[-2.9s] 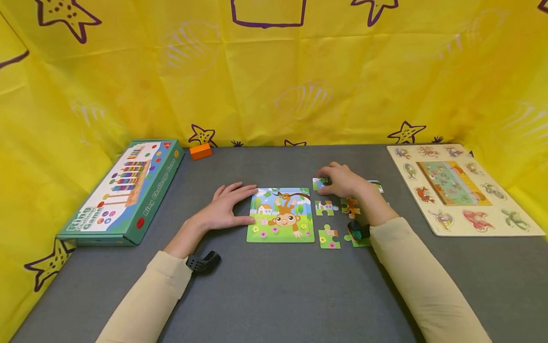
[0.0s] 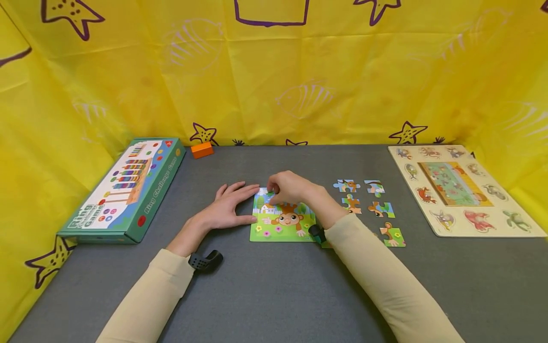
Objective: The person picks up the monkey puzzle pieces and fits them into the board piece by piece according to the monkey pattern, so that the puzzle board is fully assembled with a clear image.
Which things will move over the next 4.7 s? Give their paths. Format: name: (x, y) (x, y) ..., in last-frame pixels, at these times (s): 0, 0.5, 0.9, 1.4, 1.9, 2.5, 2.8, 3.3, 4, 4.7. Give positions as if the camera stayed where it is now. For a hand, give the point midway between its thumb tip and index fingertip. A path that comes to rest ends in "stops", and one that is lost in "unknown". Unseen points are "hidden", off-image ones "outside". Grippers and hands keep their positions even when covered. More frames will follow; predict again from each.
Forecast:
blue puzzle piece with branch and monkey tail: (347, 186) (347, 186) (347, 186) (347, 186) (345, 186) (346, 185) (347, 185) (342, 182) (305, 188) (286, 195)
right hand: (266, 199) (265, 198) (284, 188) (325, 175) (347, 183) (349, 185) (351, 182) (345, 177) (308, 183) (287, 191)

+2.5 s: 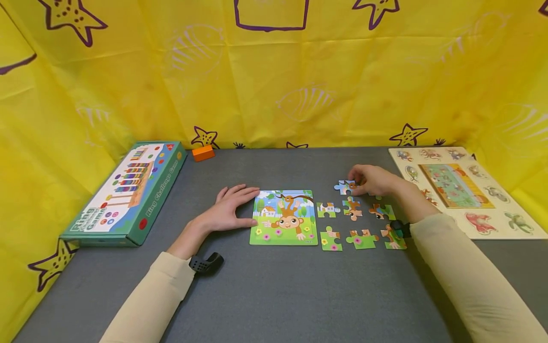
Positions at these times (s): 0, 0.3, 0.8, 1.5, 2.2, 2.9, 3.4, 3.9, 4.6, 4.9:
blue puzzle piece with branch and monkey tail: (346, 187) (347, 187) (342, 184) (306, 190) (287, 198) stops
right hand: (349, 187) (351, 184) (345, 179) (308, 186) (287, 194) (284, 203) (282, 203) (292, 195) (328, 184) (347, 182)

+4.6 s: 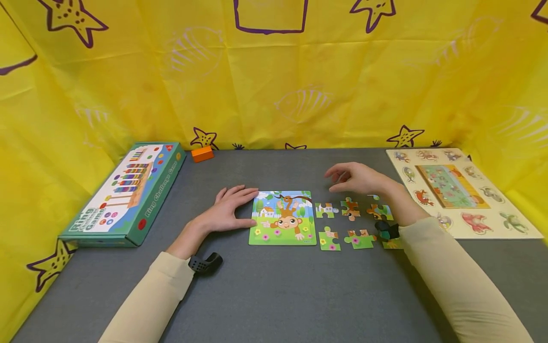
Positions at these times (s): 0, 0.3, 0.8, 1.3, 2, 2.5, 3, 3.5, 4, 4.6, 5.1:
blue corner puzzle piece with dark branch: (373, 190) (373, 190) (373, 190) (373, 189) (376, 186) (346, 187) (315, 192) (302, 198) stops
right hand: (326, 184) (345, 183) (370, 185) (372, 189) (377, 180) (346, 182) (315, 186) (301, 193) (299, 197) (295, 202) (296, 203)

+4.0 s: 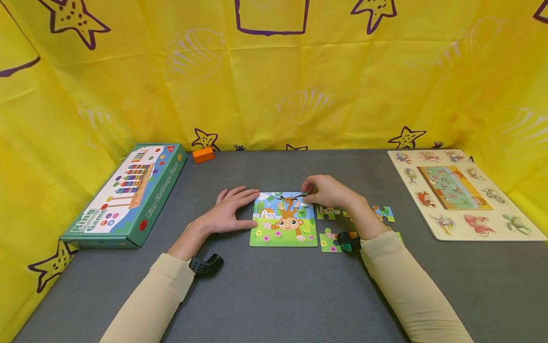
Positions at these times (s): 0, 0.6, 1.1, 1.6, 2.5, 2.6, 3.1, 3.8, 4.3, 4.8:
right hand: (300, 198) (296, 203) (296, 204) (294, 205) (292, 205) (293, 206) (292, 206) (307, 195) (324, 207) (326, 213)

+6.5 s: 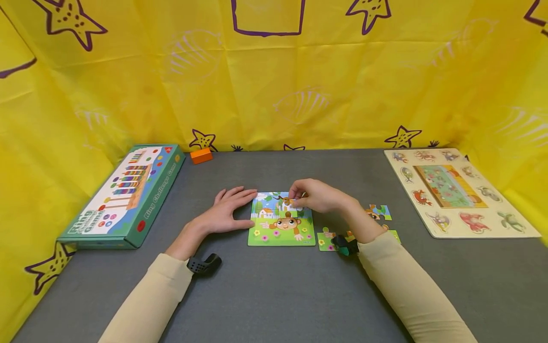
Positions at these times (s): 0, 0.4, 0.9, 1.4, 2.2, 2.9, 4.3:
puzzle piece with white house and fence: (291, 205) (271, 214) (264, 215) stops
right hand: (289, 204) (271, 209) (265, 214) (265, 222) (259, 219) (271, 208) (345, 208)

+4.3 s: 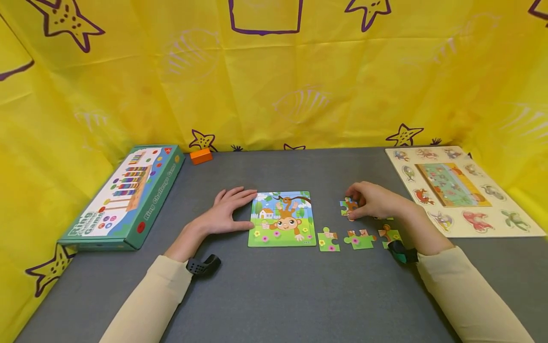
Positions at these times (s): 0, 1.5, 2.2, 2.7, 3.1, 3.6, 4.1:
puzzle piece with monkey body and face: (349, 208) (297, 212) (284, 215) stops
right hand: (345, 208) (294, 202) (279, 210) (275, 220) (276, 220) (275, 220) (292, 204)

